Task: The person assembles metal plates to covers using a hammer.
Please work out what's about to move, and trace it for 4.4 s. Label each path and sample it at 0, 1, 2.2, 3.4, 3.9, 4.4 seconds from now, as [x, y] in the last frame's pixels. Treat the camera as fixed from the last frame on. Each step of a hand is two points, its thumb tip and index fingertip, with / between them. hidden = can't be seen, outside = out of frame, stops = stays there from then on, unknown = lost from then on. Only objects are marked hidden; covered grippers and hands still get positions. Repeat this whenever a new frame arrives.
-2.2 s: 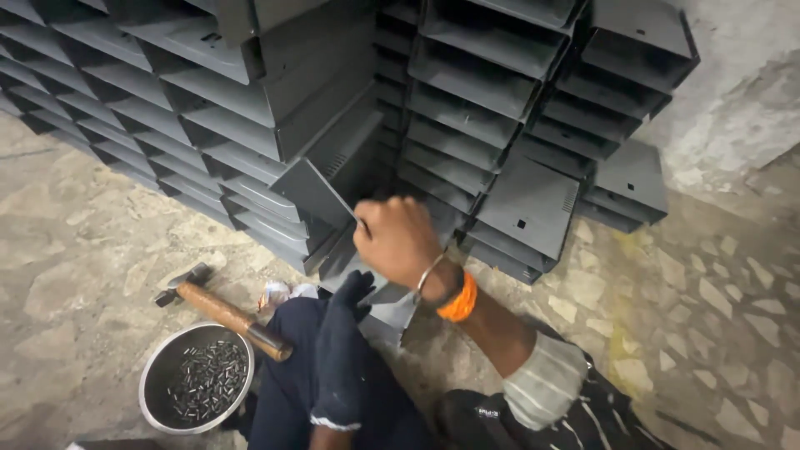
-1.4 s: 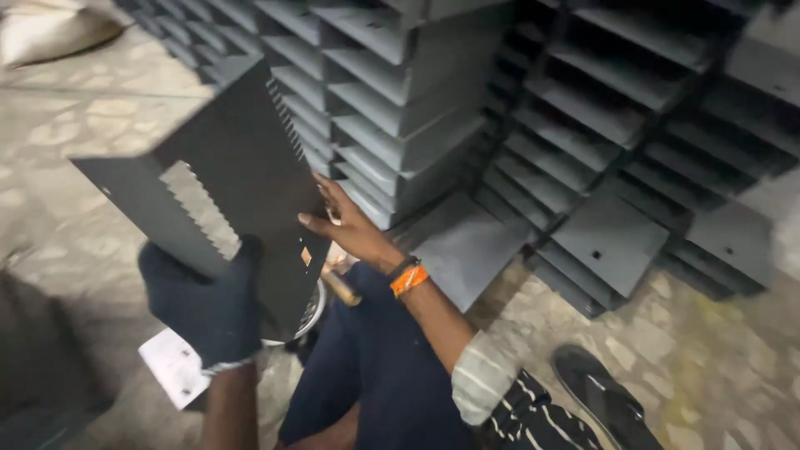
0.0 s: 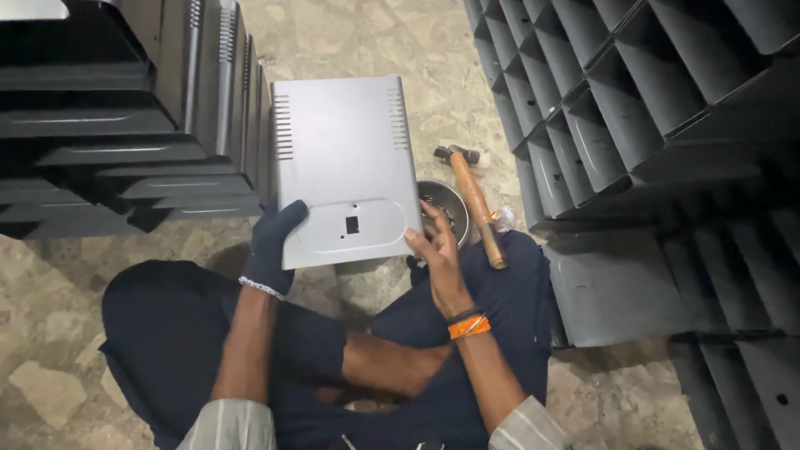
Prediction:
wooden-handled hammer: [472, 200] [472, 200] [472, 200] [470, 189] [464, 194] [389, 290]
right hand: [410, 235]/[417, 204] [408, 238]/[414, 211] [411, 238]/[417, 212] [473, 204]/[481, 182] [444, 227]/[459, 225] [383, 323]/[398, 312]

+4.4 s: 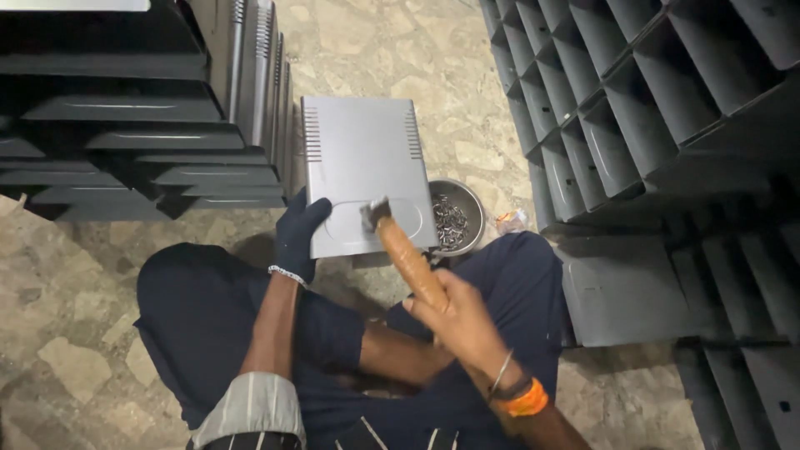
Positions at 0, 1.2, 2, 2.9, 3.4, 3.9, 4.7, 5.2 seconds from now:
wooden-handled hammer: [415, 273] [426, 249] [450, 248] [432, 265] [431, 263] [539, 189] [464, 242] [489, 184]
right hand: [407, 304]/[420, 295] [405, 272]/[410, 274] [426, 254]/[431, 267] [415, 268]/[422, 273] [415, 268]/[424, 272] [489, 233]/[491, 219] [438, 243]/[447, 257] [480, 183]/[485, 172]

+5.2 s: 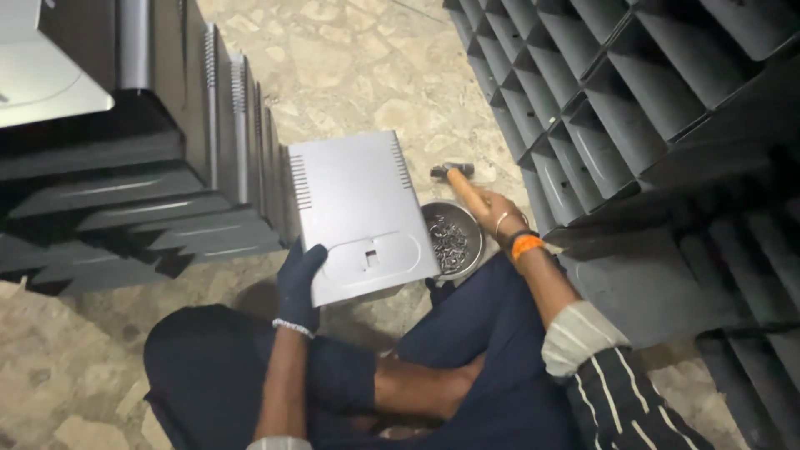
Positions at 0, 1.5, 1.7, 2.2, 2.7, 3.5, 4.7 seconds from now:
grey vented metal cover: [359, 215] outside outside outside hidden hidden hidden
wooden-handled hammer: [475, 204] [484, 218] stops
left hand: [319, 250]/[317, 229] outside [29, 85]/[62, 91] [324, 245]/[325, 233] [347, 262]/[343, 254] [347, 264]/[343, 255] [331, 252]/[330, 247]
right hand: [467, 203]/[471, 192] [63, 38]/outside [139, 66]/[134, 8] [435, 256]/[438, 242] [428, 254]/[431, 251] [425, 259]/[425, 256] [376, 274]/[370, 265]

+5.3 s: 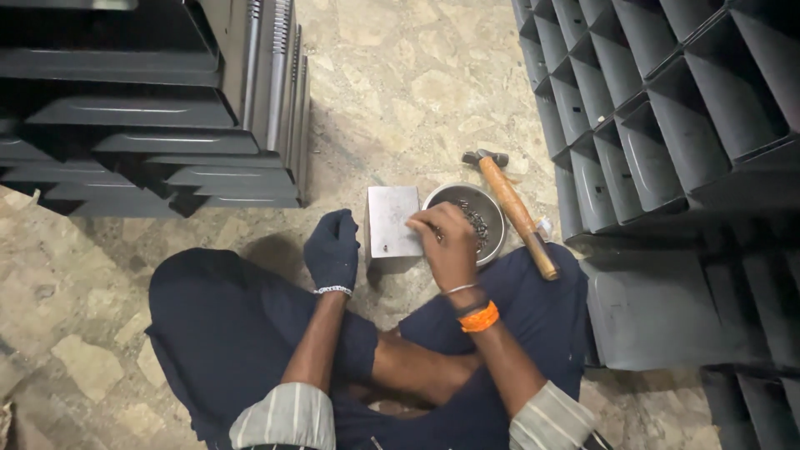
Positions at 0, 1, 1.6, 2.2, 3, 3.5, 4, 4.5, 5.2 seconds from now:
grey vented metal cover: [652, 309] [652, 309] [652, 309] [652, 309] [675, 287] [610, 160] [411, 99] [405, 106] [386, 175]
small metal screw: [409, 224] [401, 216] [396, 211] [396, 211] [396, 211] [396, 211] hidden hidden hidden
left hand: [347, 218]/[348, 214] [349, 219]/[350, 215] [333, 211]/[336, 206] [579, 242]/[578, 231] [621, 263]/[636, 267] [595, 252]/[647, 260] [379, 184]/[390, 169] [336, 137]/[352, 133] [333, 211]/[339, 184]
right hand: [419, 220]/[417, 218] [403, 222]/[402, 197] [488, 238]/[484, 226] [679, 341]/[673, 330] outside/[789, 349] [791, 256]/[765, 279] [661, 215]/[629, 187] [487, 215]/[496, 167] [440, 252]/[452, 214]

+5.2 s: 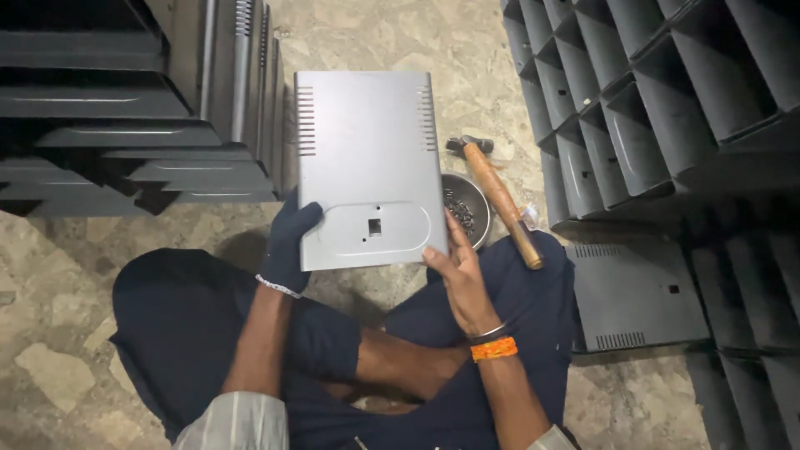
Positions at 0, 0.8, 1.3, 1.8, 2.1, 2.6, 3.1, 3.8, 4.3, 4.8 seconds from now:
right hand: [427, 250]/[439, 210] [425, 251]/[439, 211] [427, 251]/[441, 211] [427, 252]/[440, 212] [429, 252]/[440, 213] [431, 249]/[438, 213] [432, 250]/[440, 216] [433, 253]/[443, 217] [451, 228]/[462, 201] [488, 190]/[498, 174]

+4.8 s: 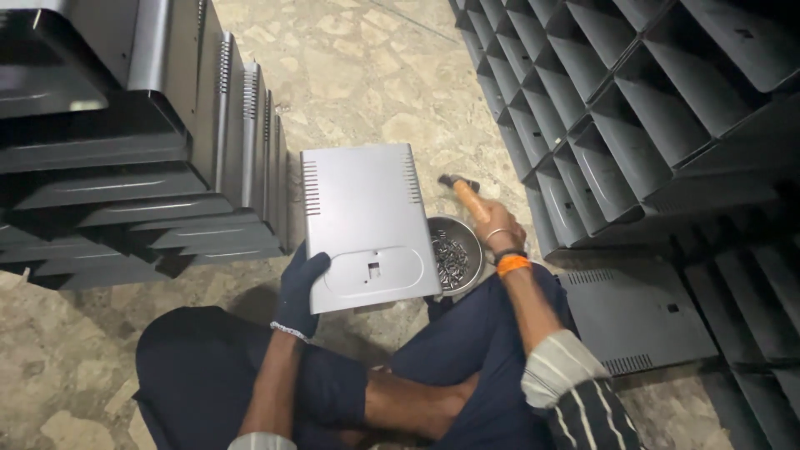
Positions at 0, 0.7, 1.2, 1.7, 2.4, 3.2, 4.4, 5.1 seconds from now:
grey vented metal cover: [368, 226] [368, 226] [366, 225] [366, 224] [374, 222] [372, 232] [393, 222] [346, 43]
wooden-handled hammer: [482, 216] [438, 299] [424, 304] [416, 319] [505, 234] [431, 300] [504, 260] [504, 260]
left hand: [324, 258]/[324, 232] [327, 258]/[325, 231] [326, 255]/[325, 231] [331, 254]/[328, 229] [332, 255]/[327, 230] [336, 261]/[333, 234] [333, 249]/[336, 223] [318, 160]/[313, 137]
right hand: [479, 223]/[487, 207] [422, 312]/[433, 299] [408, 309]/[421, 300] [415, 323]/[414, 303] [440, 271]/[454, 257] [424, 306]/[437, 295] [436, 252]/[439, 232] [416, 145]/[435, 96]

